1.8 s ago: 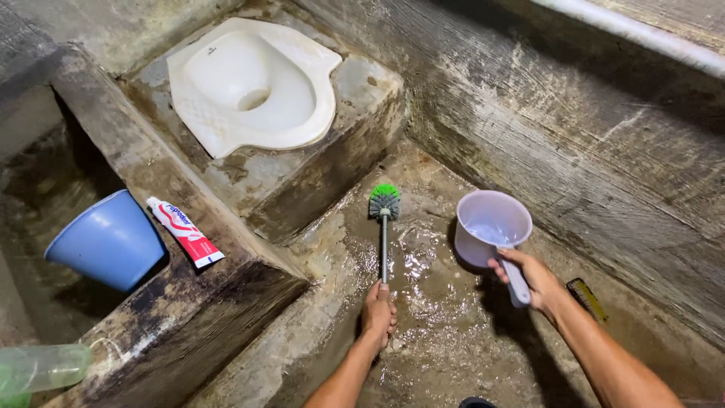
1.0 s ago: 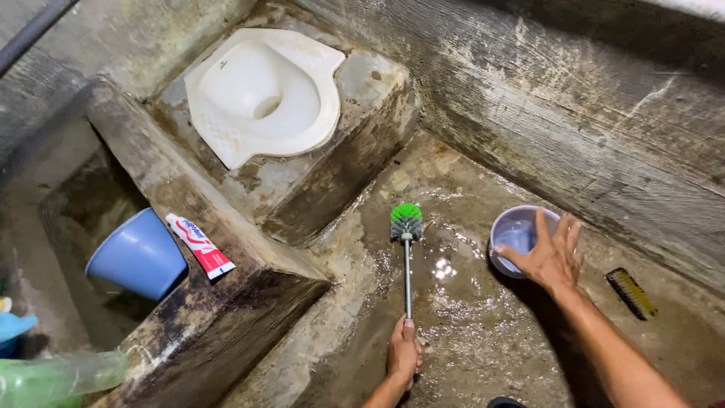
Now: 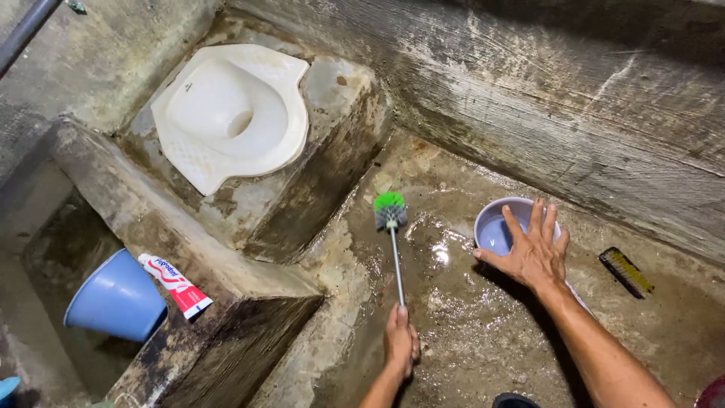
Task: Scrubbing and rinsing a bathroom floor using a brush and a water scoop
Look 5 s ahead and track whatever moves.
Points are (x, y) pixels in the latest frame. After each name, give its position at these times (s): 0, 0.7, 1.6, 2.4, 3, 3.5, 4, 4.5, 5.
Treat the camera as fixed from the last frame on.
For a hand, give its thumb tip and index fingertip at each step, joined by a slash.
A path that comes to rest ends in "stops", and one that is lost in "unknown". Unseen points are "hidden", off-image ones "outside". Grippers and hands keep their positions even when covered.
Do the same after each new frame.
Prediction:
green and grey toilet brush: (395, 252) (394, 256) (374, 232) (369, 230) (377, 235) (379, 232) (385, 237) (389, 226) (389, 212)
lavender plastic water scoop: (512, 235) (512, 235) (512, 235) (482, 244) (479, 244) (483, 239) (483, 237) (482, 238) (490, 242)
left hand: (400, 309)/(398, 302) (399, 314)/(395, 308) (376, 283)/(376, 279) (370, 279)/(369, 272) (379, 288)/(376, 280) (381, 283)/(381, 279) (383, 292)/(382, 289) (390, 279)/(388, 277) (392, 259)/(391, 258)
right hand: (477, 254)/(506, 208) (475, 255)/(503, 209) (479, 268)/(487, 218) (457, 282)/(454, 227) (449, 272)/(456, 223) (448, 257)/(469, 216) (449, 257)/(469, 214) (456, 279)/(464, 221) (471, 279)/(472, 222)

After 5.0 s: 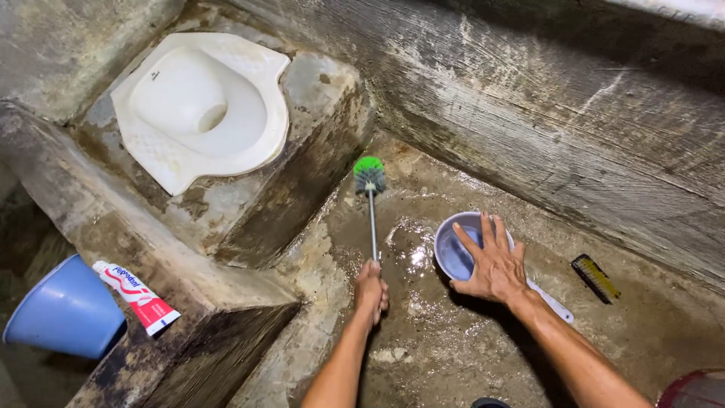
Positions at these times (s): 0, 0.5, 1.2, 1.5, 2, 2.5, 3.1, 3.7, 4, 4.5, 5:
green and grey toilet brush: (373, 215) (376, 202) (388, 218) (386, 198) (392, 202) (397, 201) (401, 189) (396, 195) (396, 202) (393, 208) (398, 218)
lavender plastic water scoop: (473, 248) (476, 243) (482, 236) stops
left hand: (375, 264)/(373, 262) (378, 248)/(376, 246) (389, 271)/(387, 269) (384, 246)/(382, 243) (388, 251)/(386, 248) (395, 250)/(402, 246) (398, 235)/(396, 232) (395, 243)/(401, 245) (397, 250)/(397, 249) (394, 257)/(392, 255) (398, 270)/(397, 267)
right hand: (455, 285)/(456, 228) (462, 289)/(469, 224) (455, 272)/(480, 216) (448, 265)/(477, 213) stops

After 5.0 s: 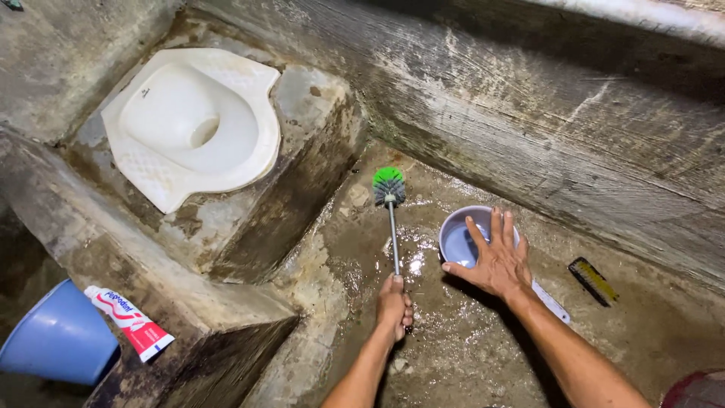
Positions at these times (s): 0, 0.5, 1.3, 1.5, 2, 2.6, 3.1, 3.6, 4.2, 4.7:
green and grey toilet brush: (393, 227) (398, 231) (390, 205) (394, 222) (389, 215) (395, 228) (399, 226) (401, 229) (396, 233) (392, 232)
left hand: (395, 279)/(394, 276) (400, 285)/(406, 278) (391, 249)/(394, 247) (395, 272)/(397, 271) (389, 264)/(390, 261) (396, 282)/(393, 279) (398, 279)/(403, 273) (398, 282)/(397, 279) (394, 287)/(393, 284) (391, 286)/(390, 278)

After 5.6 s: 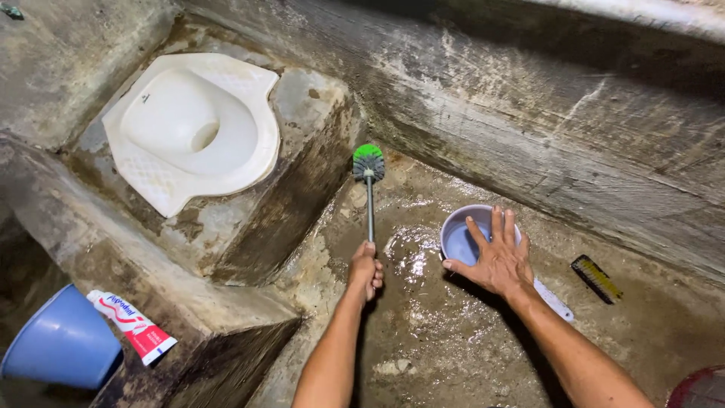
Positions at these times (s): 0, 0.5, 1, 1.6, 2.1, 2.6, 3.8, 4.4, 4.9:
green and grey toilet brush: (370, 201) (368, 202) (373, 206) (378, 210) (384, 222) (379, 245) (372, 212) (373, 205) (369, 214)
left hand: (368, 245)/(368, 242) (368, 247)/(366, 244) (372, 250)/(370, 247) (379, 255)/(378, 252) (385, 272)/(385, 267) (373, 298)/(375, 294) (372, 258)/(377, 252) (374, 249)/(372, 246) (368, 261)/(367, 258)
right hand: (445, 265)/(469, 222) (445, 265)/(471, 222) (446, 267)/(470, 223) (486, 248)/(521, 216) (496, 272)/(502, 286) (474, 259)/(476, 262) (507, 244)/(545, 215) (462, 255)/(493, 209) (461, 255)/(492, 213)

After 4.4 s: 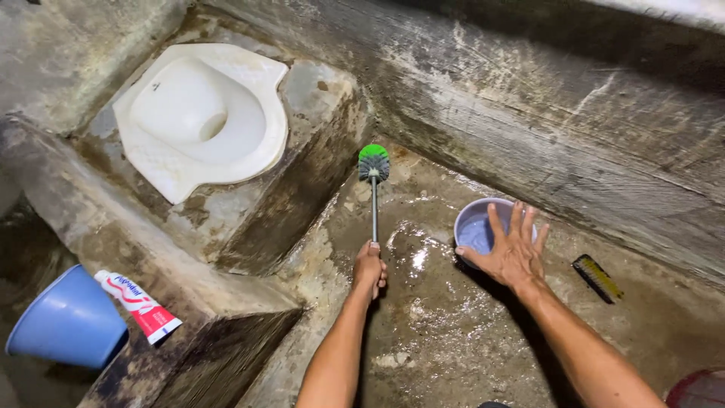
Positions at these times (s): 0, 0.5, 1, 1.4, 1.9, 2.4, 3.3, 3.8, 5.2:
green and grey toilet brush: (375, 201) (371, 210) (367, 221) (364, 241) (359, 241) (363, 229) (377, 219) (387, 221) (394, 247)
left hand: (375, 244)/(373, 241) (369, 255)/(368, 252) (362, 271)/(362, 267) (362, 295)/(361, 291) (355, 294)/(355, 289) (361, 280)/(371, 273) (374, 270)/(373, 265) (384, 271)/(384, 267) (391, 307)/(388, 297)

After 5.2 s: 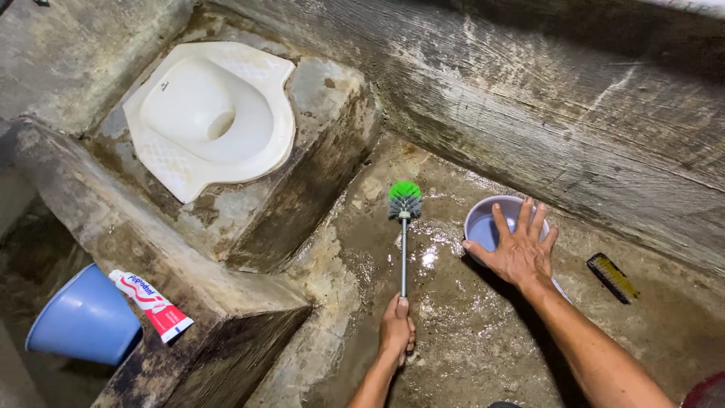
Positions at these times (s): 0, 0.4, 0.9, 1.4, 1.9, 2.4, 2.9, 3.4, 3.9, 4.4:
green and grey toilet brush: (404, 244) (394, 227) (384, 227) (370, 220) (364, 229) (357, 230) (353, 234) (355, 230) (351, 238) (352, 240)
left hand: (401, 304)/(398, 294) (394, 282)/(393, 276) (385, 280)/(384, 274) (375, 271)/(371, 261) (369, 281)/(365, 271) (361, 280)/(359, 271) (355, 283)/(359, 277) (357, 280)/(356, 275) (355, 289)/(354, 283) (358, 289)/(365, 284)

